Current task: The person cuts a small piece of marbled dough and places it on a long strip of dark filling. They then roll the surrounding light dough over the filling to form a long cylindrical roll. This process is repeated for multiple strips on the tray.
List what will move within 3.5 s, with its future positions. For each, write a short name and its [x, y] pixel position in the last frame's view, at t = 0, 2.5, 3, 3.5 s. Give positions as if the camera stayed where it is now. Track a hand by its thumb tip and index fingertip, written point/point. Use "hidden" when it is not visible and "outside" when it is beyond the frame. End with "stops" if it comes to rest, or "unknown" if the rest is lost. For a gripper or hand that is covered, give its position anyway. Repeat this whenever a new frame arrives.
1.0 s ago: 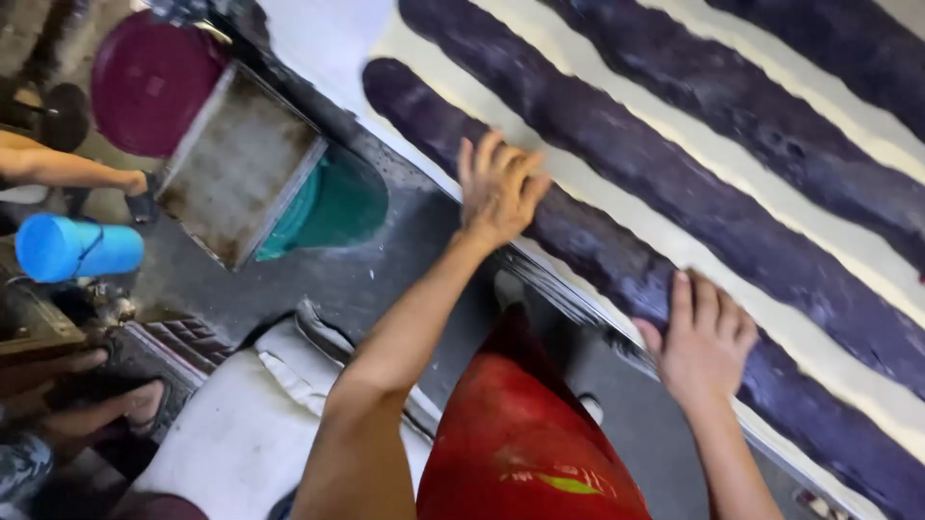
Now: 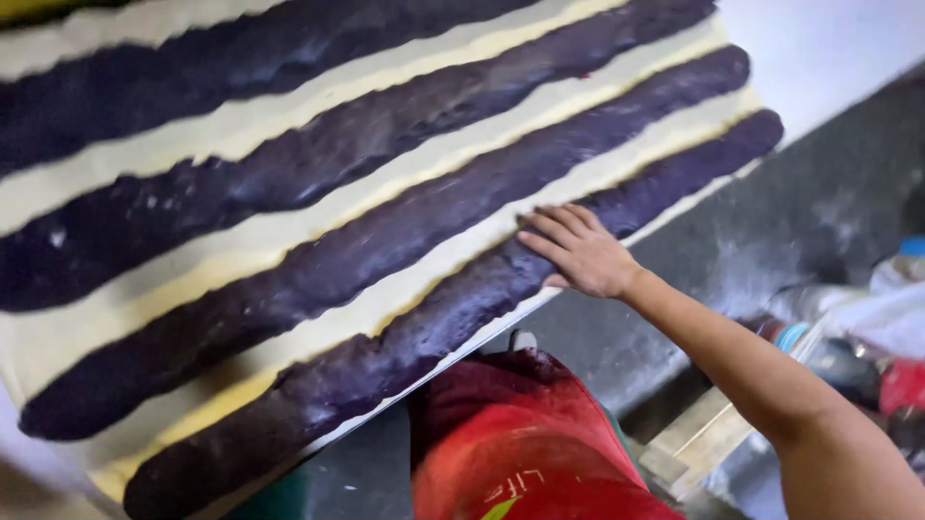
left hand: [52, 329]/[45, 314] [734, 41]/[740, 49] unknown
right hand: [544, 287]/[522, 234] outside outside [885, 259]/[869, 261]

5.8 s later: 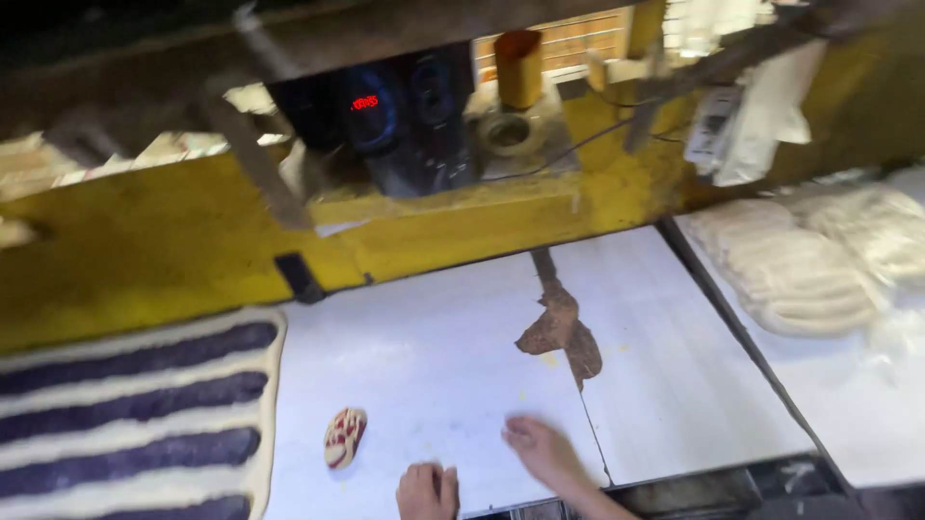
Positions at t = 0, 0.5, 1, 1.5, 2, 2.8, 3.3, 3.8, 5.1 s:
knife with wooden handle: hidden hidden hidden [406, 476] [368, 458] [318, 453] [335, 466] [362, 510] [325, 469]
left hand: [452, 469]/[441, 473] [432, 474]/[423, 483] [319, 478]/[287, 472] [333, 446]/[314, 435] [350, 472]/[313, 445] [343, 458]/[323, 437] [339, 458]/[321, 437] [333, 466]/[313, 444] [329, 464]/[320, 455]

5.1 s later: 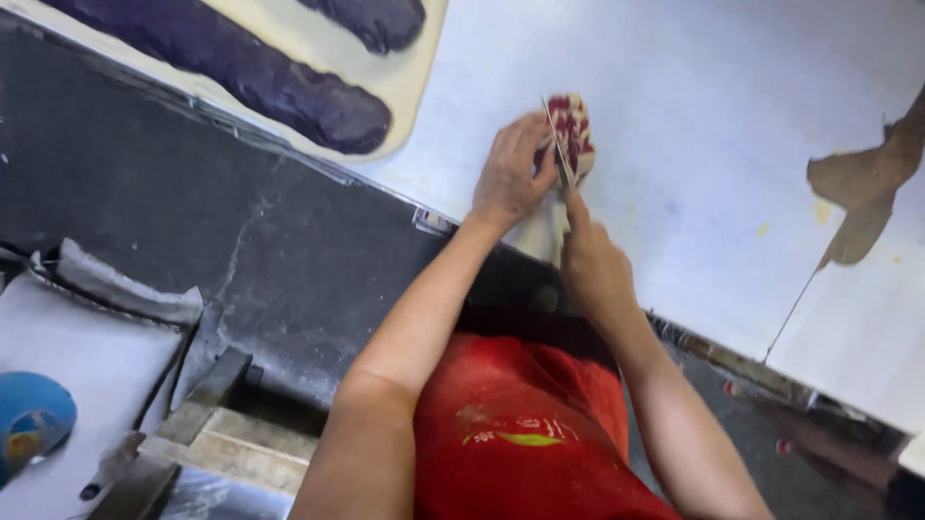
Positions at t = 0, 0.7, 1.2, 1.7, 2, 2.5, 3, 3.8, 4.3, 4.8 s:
red and white marbled dough: [569, 137] [565, 144] [566, 138] [566, 136] [567, 145] [567, 145] [567, 145] [563, 140] [279, 98] outside
knife with wooden handle: [564, 166] [602, 179] [590, 144] [579, 132] [607, 261] [681, 167] [685, 166] [635, 162] stops
left hand: [550, 152]/[548, 131] [565, 165]/[570, 127] [584, 148]/[583, 110] [580, 144]/[580, 112] [576, 150]/[554, 110] [535, 169]/[484, 162] [317, 91]/[238, 40] [560, 159]/[542, 143] [241, 84]/[216, 56] [309, 84]/[302, 75]
right hand: [569, 233]/[568, 190] [627, 249]/[637, 210] [603, 218]/[607, 182] [596, 206]/[594, 169] [640, 330]/[637, 288] [679, 249]/[709, 218] [640, 216]/[676, 198] [552, 193]/[573, 167] [283, 129]/[288, 85] [413, 167]/[415, 153]

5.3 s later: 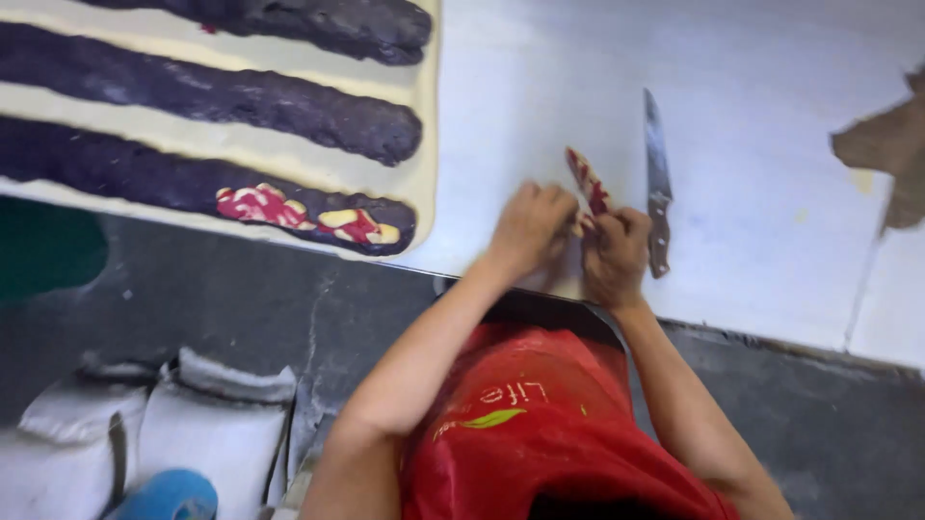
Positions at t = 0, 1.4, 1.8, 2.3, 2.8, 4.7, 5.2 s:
left hand: [562, 228]/[567, 211] [293, 214]/[278, 177] [80, 267]/[55, 249] outside [226, 197]/[189, 130] [373, 259]/[359, 176] [370, 259]/[356, 177]
right hand: [585, 222]/[594, 223] [547, 154]/[560, 138] [128, 189]/[118, 178] [51, 192]/[10, 131] [442, 235]/[456, 215] [542, 118]/[549, 89] [395, 235]/[416, 225]

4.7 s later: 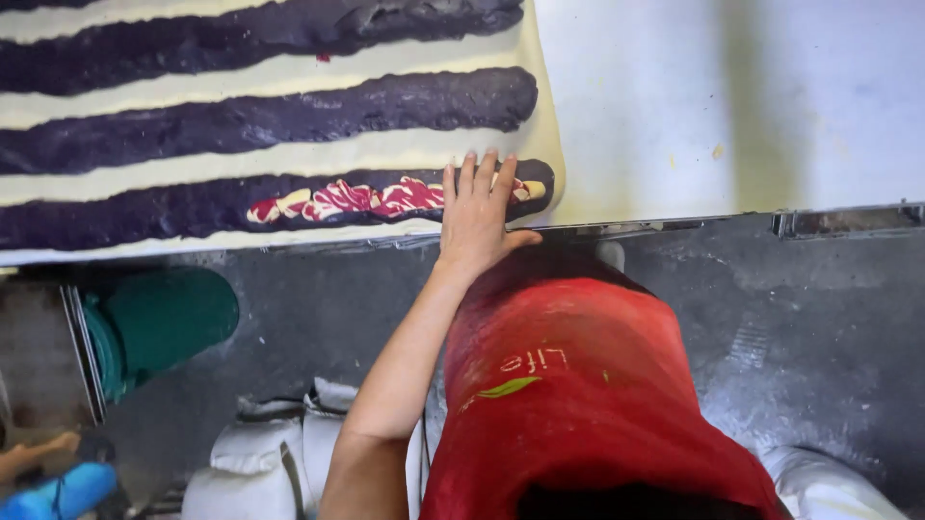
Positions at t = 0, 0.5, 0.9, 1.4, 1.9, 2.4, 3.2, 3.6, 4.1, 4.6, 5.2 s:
light dough sheet with dark filling strips: [275, 130] [275, 130] [275, 130] [275, 130] [275, 130] [275, 138] [311, 141] [350, 109] [323, 91] [371, 83] [298, 137]
left hand: [535, 242]/[517, 158] [526, 245]/[509, 162] [505, 252]/[490, 169] [501, 223]/[486, 162] [504, 262]/[497, 199] [514, 208]/[504, 185] [472, 250]/[465, 192] [504, 192]/[503, 178] [491, 182]/[492, 172] [515, 173]/[516, 164] [484, 181]/[476, 183]
right hand: [760, 16]/outside [548, 213]/[560, 201] [540, 185]/[534, 206] [523, 225]/[505, 173] [520, 248]/[501, 203] [524, 230]/[530, 193] [497, 239]/[487, 196] [539, 119]/[563, 83] [677, 192]/[706, 161] [818, 87]/[838, 63] [596, 315]/[601, 294]

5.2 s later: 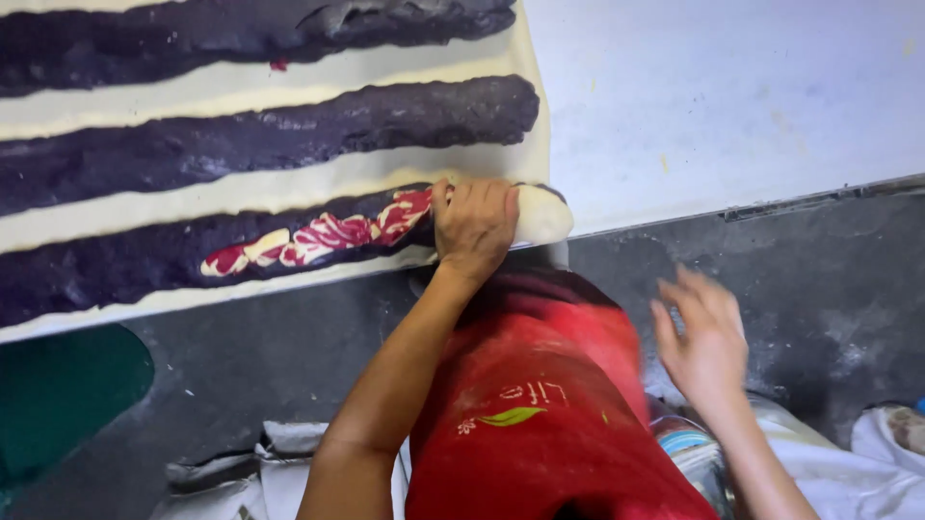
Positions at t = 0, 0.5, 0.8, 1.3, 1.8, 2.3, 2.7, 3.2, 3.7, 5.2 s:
light dough sheet with dark filling strips: [275, 152] [229, 197] [219, 204] [169, 199] [159, 187] [173, 166] [218, 160] [98, 195] [76, 199] [36, 228]
left hand: [517, 188]/[502, 190] [449, 223]/[444, 177] [484, 268]/[451, 220] [424, 251]/[378, 195] [407, 211]/[391, 212] [391, 257]/[379, 215] [355, 190]/[352, 177] [363, 290]/[328, 230] [326, 293]/[258, 209] [239, 302]/[177, 220]
right hand: [641, 313]/[645, 292] [491, 232]/[468, 157] [508, 268]/[480, 208] [443, 282]/[422, 195] [453, 274]/[423, 193] [447, 259]/[410, 197] [421, 303]/[389, 224] [410, 269]/[367, 214] [360, 285]/[318, 197] [275, 311]/[227, 221]

